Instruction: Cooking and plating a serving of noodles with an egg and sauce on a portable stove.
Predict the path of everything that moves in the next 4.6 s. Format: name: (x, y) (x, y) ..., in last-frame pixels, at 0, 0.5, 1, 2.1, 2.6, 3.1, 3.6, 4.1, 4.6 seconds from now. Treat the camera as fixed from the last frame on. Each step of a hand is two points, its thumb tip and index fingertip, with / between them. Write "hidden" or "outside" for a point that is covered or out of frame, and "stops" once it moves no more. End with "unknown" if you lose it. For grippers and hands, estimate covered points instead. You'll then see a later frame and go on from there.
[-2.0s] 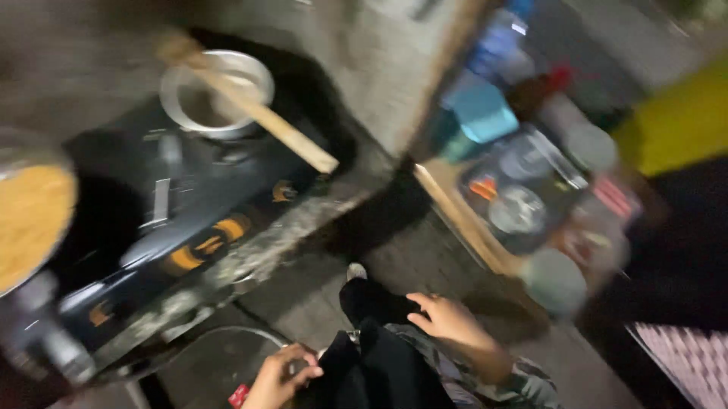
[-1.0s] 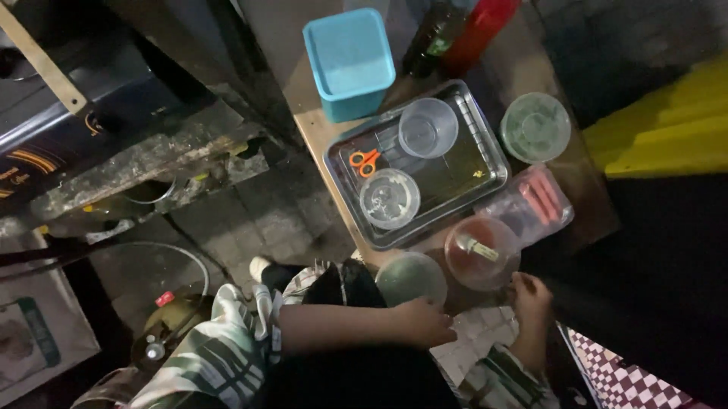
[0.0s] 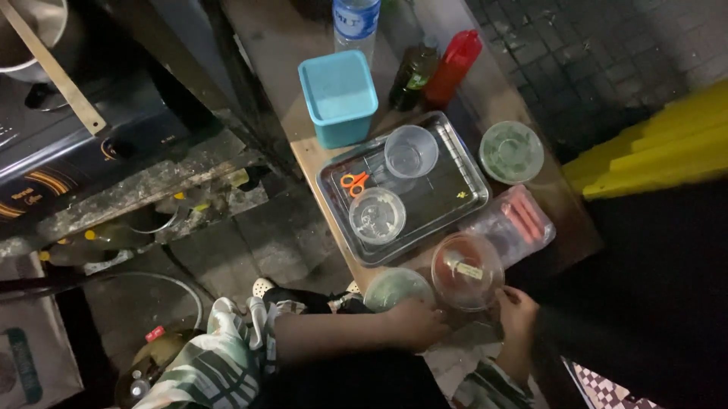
clear round plastic lid with label: (468, 270) (471, 258) (458, 253) (441, 214) (462, 217) (467, 237) (468, 237) (473, 239) (474, 241)
metal spoon: (491, 286) hidden hidden (469, 283) (499, 272) (485, 290) (480, 289) (475, 290) (486, 299)
left hand: (430, 339)/(446, 333) (453, 319)/(467, 306) (456, 286)/(451, 291) (427, 233)/(422, 233) (425, 230)/(425, 232) (436, 245)/(433, 245) (439, 247)/(437, 246) (444, 249)/(443, 245) (448, 249)/(445, 246)
right hand: (497, 290)/(500, 288) (501, 288)/(505, 284) (487, 294)/(486, 287) (480, 314)/(483, 306) (520, 281)/(518, 282) (510, 302)/(508, 304) (492, 298)/(493, 299) (493, 298)/(495, 303) (510, 308)/(515, 317)

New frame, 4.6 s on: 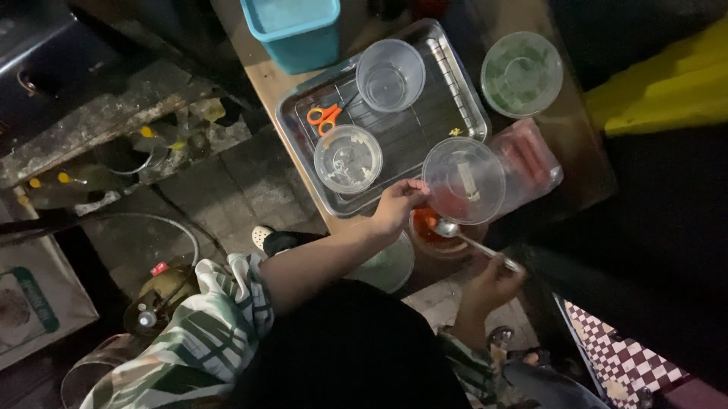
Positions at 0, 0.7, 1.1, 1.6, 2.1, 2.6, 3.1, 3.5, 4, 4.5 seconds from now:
clear round plastic lid with label: (464, 181) (456, 195) (439, 187) (440, 190) (439, 195) (447, 200) (440, 213) hidden hidden hidden
metal spoon: (473, 244) (459, 247) (473, 242) (468, 244) (460, 244) (514, 273) (548, 294) (431, 148) outside outside
left hand: (431, 191)/(428, 187) (432, 205)/(433, 198) (431, 196)/(428, 194) (435, 195)/(435, 192) (434, 194)/(434, 193) (449, 204)/(457, 195) (449, 231)/(456, 228) (285, 225)/(288, 215) outside outside
right hand: (498, 254)/(503, 263) (486, 259)/(489, 267) (497, 257)/(503, 262) (484, 252)/(492, 261) (487, 255)/(490, 261) (555, 307)/(540, 289) (564, 320)/(568, 316) (452, 183)/(446, 179) outside outside

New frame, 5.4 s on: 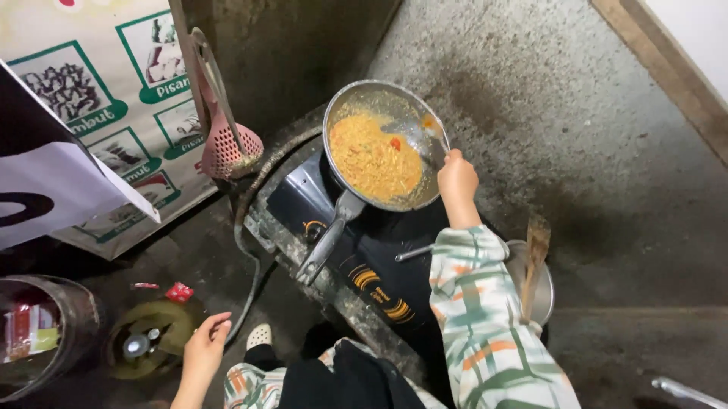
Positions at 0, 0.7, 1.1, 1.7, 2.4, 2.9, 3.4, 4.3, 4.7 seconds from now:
metal spoon: (442, 142) (463, 134) (441, 155) (459, 188) outside outside outside outside outside
left hand: (226, 322)/(230, 316) (221, 320)/(225, 314) (221, 320)/(224, 314) (305, 262)/(300, 254) (298, 232)/(290, 215) unknown
right hand: (452, 158)/(450, 160) (466, 154)/(465, 157) (460, 170)/(460, 167) (455, 203)/(449, 205) outside outside outside outside outside

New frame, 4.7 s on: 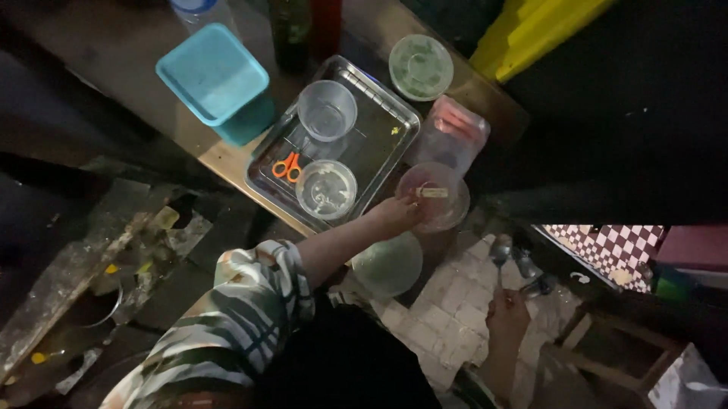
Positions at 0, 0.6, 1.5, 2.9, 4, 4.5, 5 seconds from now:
metal spoon: (499, 276) (446, 237) hidden hidden hidden hidden hidden
left hand: (411, 220)/(423, 216) (408, 226)/(421, 217) (62, 370)/(59, 365) outside outside outside outside
right hand: (500, 287)/(494, 295) (464, 242)/(464, 243) (62, 222)/(45, 205) (9, 162)/(27, 137) outside outside outside

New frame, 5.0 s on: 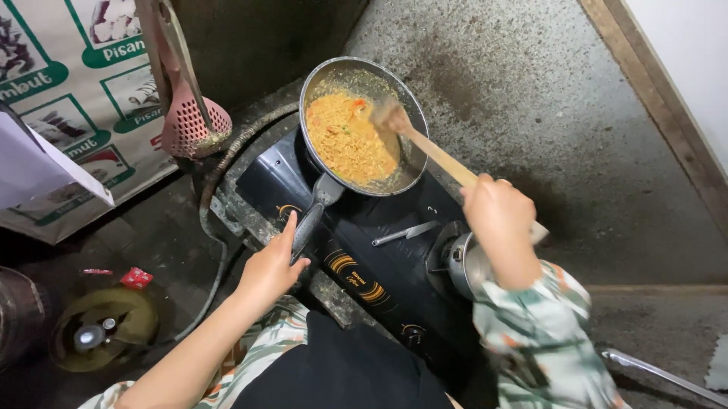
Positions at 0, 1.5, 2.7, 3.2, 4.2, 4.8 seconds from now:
long wooden spatula: (455, 169) (424, 166) (442, 171) (420, 162) (423, 190) (455, 205)
right hand: (465, 193)/(485, 196) (431, 192)/(455, 192) (449, 195)/(472, 197) (432, 193)/(453, 190) (437, 221)/(457, 213) (465, 230)/(487, 230)

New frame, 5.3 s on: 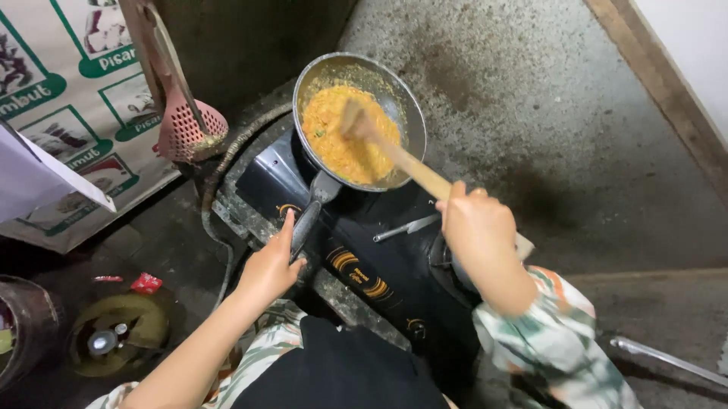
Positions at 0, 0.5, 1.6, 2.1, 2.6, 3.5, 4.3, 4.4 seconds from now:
long wooden spatula: (430, 180) (451, 204) (438, 171) (453, 166) (466, 176) (464, 206) (516, 191) (536, 197)
right hand: (446, 210)/(466, 203) (465, 225)/(486, 220) (448, 201)/(467, 192) (467, 191)/(488, 192) (471, 193)/(494, 204) (471, 228)/(492, 232) (530, 203)/(545, 209) (550, 205)/(569, 217)

